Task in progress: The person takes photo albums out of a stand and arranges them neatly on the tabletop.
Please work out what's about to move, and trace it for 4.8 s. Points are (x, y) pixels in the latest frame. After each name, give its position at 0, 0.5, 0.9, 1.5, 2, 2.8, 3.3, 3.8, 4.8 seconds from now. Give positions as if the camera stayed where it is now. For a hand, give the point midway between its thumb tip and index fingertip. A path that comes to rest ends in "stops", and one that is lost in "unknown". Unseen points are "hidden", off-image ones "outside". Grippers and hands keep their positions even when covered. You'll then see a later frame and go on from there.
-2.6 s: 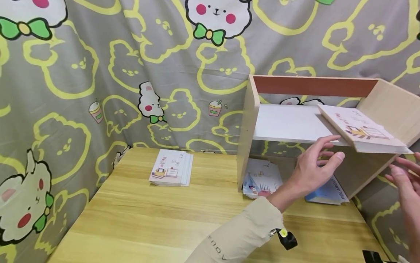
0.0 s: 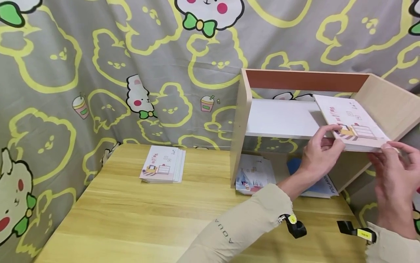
white photo album stack with armchair and dresser cover: (350, 122) (354, 124) (357, 125) (360, 131) (354, 136) (345, 143) (342, 146) (336, 150) (320, 151)
left hand: (345, 135) (345, 141) (345, 145) (339, 147) (331, 153) (318, 164) (312, 168) (305, 165) (290, 167)

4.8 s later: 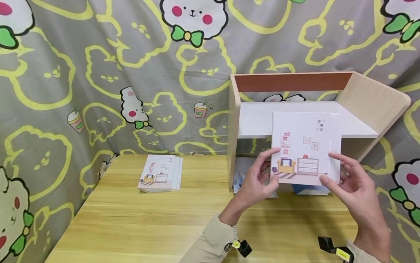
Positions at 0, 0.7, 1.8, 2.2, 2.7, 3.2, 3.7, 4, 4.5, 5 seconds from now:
white photo album stack with armchair and dresser cover: (306, 148) (297, 150) (288, 150) (283, 152) (277, 152) (271, 153) (266, 153) (263, 153) (258, 153) (252, 152)
left hand: (281, 166) (270, 166) (262, 168) (257, 169) (252, 170) (245, 171) (240, 171) (236, 171) (231, 172) (226, 171)
right hand: (329, 168) (321, 169) (313, 168) (309, 169) (304, 169) (298, 170) (291, 171) (287, 170) (283, 171) (277, 170)

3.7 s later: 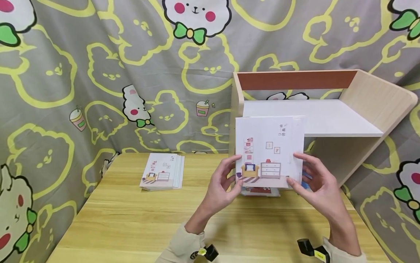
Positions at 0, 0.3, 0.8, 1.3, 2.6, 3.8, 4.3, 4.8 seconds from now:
white photo album stack with armchair and dresser cover: (269, 152) (266, 152) (262, 151) (255, 151) (241, 147) (222, 142) (210, 139) (204, 137)
left hand: (243, 170) (240, 170) (235, 171) (229, 170) (213, 164) (194, 159) (183, 156) (177, 155)
right hand: (295, 170) (291, 169) (287, 170) (280, 170) (264, 166) (245, 160) (233, 159) (227, 156)

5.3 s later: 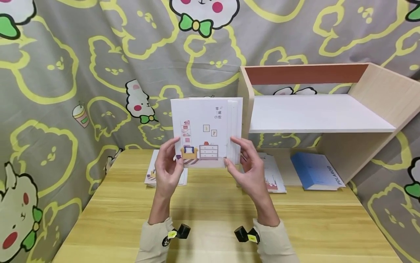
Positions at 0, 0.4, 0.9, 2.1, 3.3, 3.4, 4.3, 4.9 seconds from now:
white photo album stack with armchair and dresser cover: (207, 133) (208, 134) (208, 134) (208, 137) (205, 138) (206, 139) (204, 143) (204, 147)
right hand: (229, 151) (229, 150) (228, 150) (226, 150) (222, 151) (222, 151) (220, 154) (218, 157)

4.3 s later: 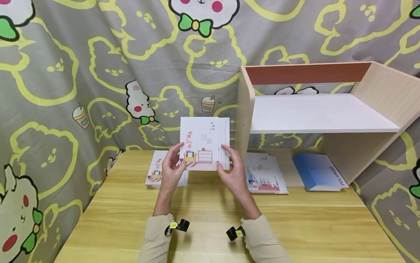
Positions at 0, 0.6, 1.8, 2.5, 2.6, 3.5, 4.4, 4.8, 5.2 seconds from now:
white photo album stack with armchair and dresser cover: (205, 144) (204, 148) (205, 156) (205, 161) (205, 161) (205, 165) stops
left hand: (183, 153) (184, 156) (188, 162) (188, 165) (188, 166) (190, 169) stops
right hand: (220, 155) (219, 158) (219, 164) (218, 168) (218, 168) (218, 171) stops

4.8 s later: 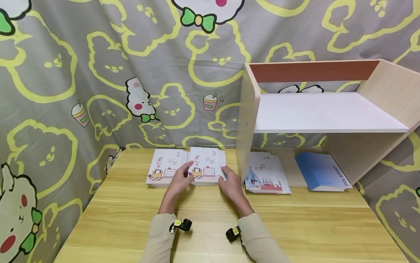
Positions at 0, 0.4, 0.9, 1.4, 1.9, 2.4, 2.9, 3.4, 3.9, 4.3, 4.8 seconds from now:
left hand: (193, 170) (192, 169) (192, 167) (191, 169) (196, 171) (206, 173) (215, 176) (223, 177) (231, 179) (238, 185) (245, 186)
right hand: (221, 173) (220, 172) (218, 173) (216, 177) (219, 181) (226, 184) (238, 185) (253, 182) (262, 181) (266, 181) (269, 180)

